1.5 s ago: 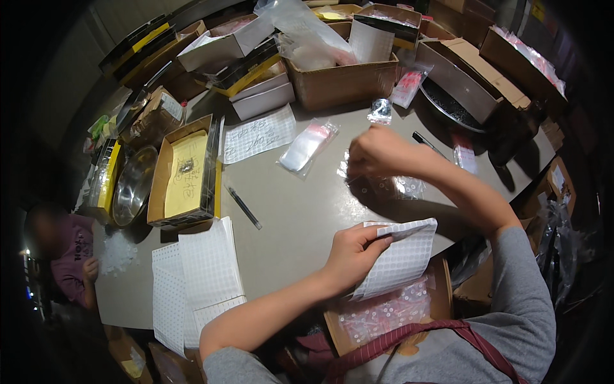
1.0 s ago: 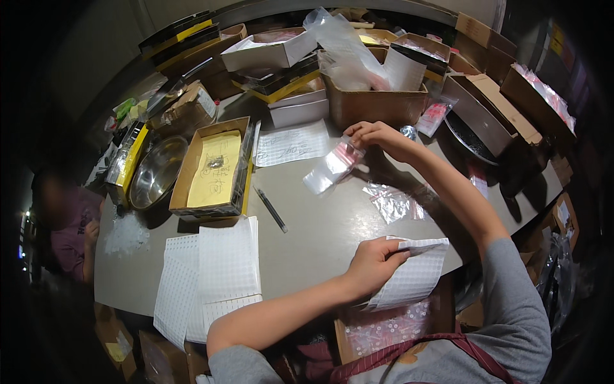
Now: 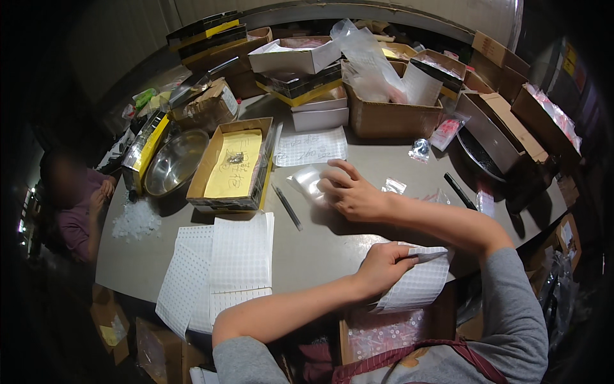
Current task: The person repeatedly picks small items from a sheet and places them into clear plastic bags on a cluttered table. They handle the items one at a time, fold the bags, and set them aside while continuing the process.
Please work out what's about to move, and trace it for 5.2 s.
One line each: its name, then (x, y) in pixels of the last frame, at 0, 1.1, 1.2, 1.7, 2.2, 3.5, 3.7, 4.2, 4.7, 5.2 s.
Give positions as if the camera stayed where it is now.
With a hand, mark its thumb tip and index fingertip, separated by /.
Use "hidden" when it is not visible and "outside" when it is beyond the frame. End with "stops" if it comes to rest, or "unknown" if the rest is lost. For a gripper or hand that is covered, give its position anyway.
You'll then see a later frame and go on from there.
folded white sheet of round stickers: (418, 278) (422, 278) (422, 278) (419, 283) (415, 284) (440, 304) (430, 306) (410, 318) (415, 307) (402, 316)
pack of red-striped zip bags: (313, 184) (334, 168) stops
small clear zip bag: hidden hidden hidden (372, 237) (372, 237) (359, 239) (361, 234) (368, 239) (377, 240) (377, 240)
left hand: (412, 261)/(418, 253) (416, 262)/(422, 253) (417, 262)/(420, 256) (411, 271)/(417, 261) (407, 266)/(411, 260) (408, 314)/(431, 303) (392, 325)/(417, 311) (377, 343)/(398, 324) (390, 333)/(402, 318) (395, 325)/(408, 313)
right hand: (336, 209)/(331, 202) (345, 166)/(338, 162) (350, 158)/(342, 154) (424, 220)/(419, 206) (451, 266)/(452, 257) (367, 239)/(368, 232) (369, 240)/(372, 235) (385, 255)/(379, 250) (438, 289)/(430, 278) (414, 305)/(413, 295)

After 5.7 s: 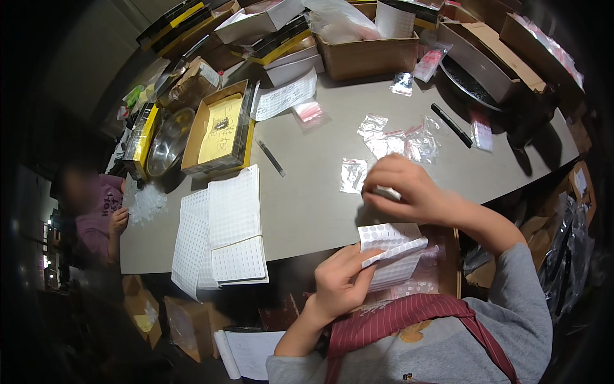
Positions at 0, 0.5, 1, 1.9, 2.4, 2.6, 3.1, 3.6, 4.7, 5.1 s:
folded white sheet of round stickers: (391, 252) (378, 258) (394, 264) (410, 244) (414, 240) (414, 243) (416, 248) (420, 254) (373, 253) (400, 270)
small clear zip bag: (353, 176) (350, 178) (388, 227) (382, 228) (382, 228) (382, 228) (382, 228) (382, 228) (318, 212) (367, 224)
small clear zip bag: hidden hidden hidden (428, 142) (425, 140) (434, 175) (427, 180) (447, 239) hidden hidden
small clear zip bag: hidden hidden hidden hidden hidden (424, 156) (424, 156) (424, 156) (418, 156) (419, 188)
left hand: (369, 263)/(378, 249) (355, 271)/(358, 257) (368, 277)/(374, 264) (397, 258)/(409, 245) (394, 258)/(399, 244) (394, 260)/(400, 248) (396, 265)/(401, 253) (402, 275)/(407, 262) (354, 257)/(360, 242) (376, 274)/(387, 265)
right hand: (373, 199)/(372, 193) (369, 184)/(366, 179) (424, 235)/(421, 231) (420, 214)/(417, 202) (435, 158)/(435, 150) (442, 195)/(441, 185) (445, 191)/(441, 185) (445, 238)/(440, 231) (429, 177)/(431, 168) (434, 213)/(433, 200)

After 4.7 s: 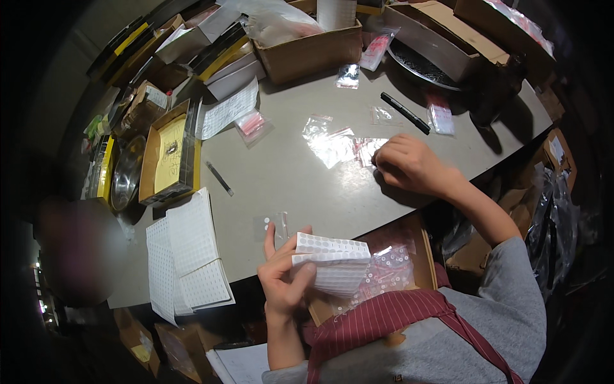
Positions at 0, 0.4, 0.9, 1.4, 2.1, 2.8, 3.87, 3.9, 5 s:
folded white sheet of round stickers: (332, 261) (363, 275) (370, 278) (360, 261) (364, 261) (367, 251) (358, 265) (359, 264) (350, 248)
small clear zip bag: (272, 227) (323, 232) hidden hidden hidden hidden hidden hidden hidden
small clear zip bag: (369, 152) (373, 187) (376, 202) (392, 249) (393, 261) hidden hidden hidden hidden
small clear zip bag: hidden (378, 155) (378, 155) (378, 155) (378, 155) (378, 183) (396, 243) (395, 243) (378, 248)
left hand: (313, 268)/(318, 252) (339, 282)/(349, 272) (344, 294)/(352, 283) (353, 282)/(359, 267) (358, 281)/(374, 268) (354, 276)/(362, 263) (354, 285)/(358, 272) (355, 285)/(360, 272) (340, 270)/(359, 255)
right hand: (385, 171)/(386, 163) (395, 210)/(391, 197) (405, 215)/(398, 208) (382, 259)/(375, 244) (382, 245)/(379, 240) (394, 177)/(392, 172) (388, 259)/(376, 239) (387, 259)/(374, 240) (371, 231)/(364, 227)

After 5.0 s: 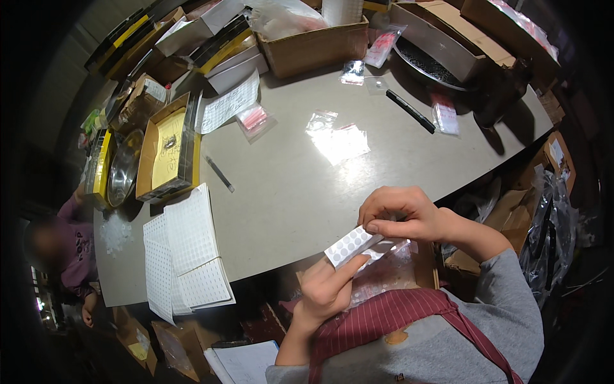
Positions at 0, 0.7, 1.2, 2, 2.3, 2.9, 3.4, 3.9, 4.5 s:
folded white sheet of round stickers: (355, 247) (347, 243) (342, 245) (350, 264) (349, 263) (356, 249) (350, 243) (347, 236) (337, 229)
small clear zip bag: (351, 142) (376, 168) (376, 173) (387, 240) (396, 263) hidden hidden hidden hidden
small clear zip bag: hidden (355, 142) (355, 142) (355, 142) (355, 142) (386, 238) (374, 232) (373, 222) hidden
left hand: (343, 270)/(363, 254) (334, 274)/(345, 257) (331, 278)/(338, 263) (349, 284)/(356, 271) (346, 282)/(358, 267) (342, 272)/(363, 256) (332, 266)/(356, 248) (329, 263)/(348, 245) (323, 260)/(332, 243)
right hand: (376, 230)/(369, 226) (396, 196)/(390, 188) (400, 179)/(395, 173) (380, 254)/(369, 236) (380, 250)/(369, 240) (384, 235)/(377, 231) (372, 222)/(368, 225) (357, 210)/(357, 210) (361, 157)/(355, 151)

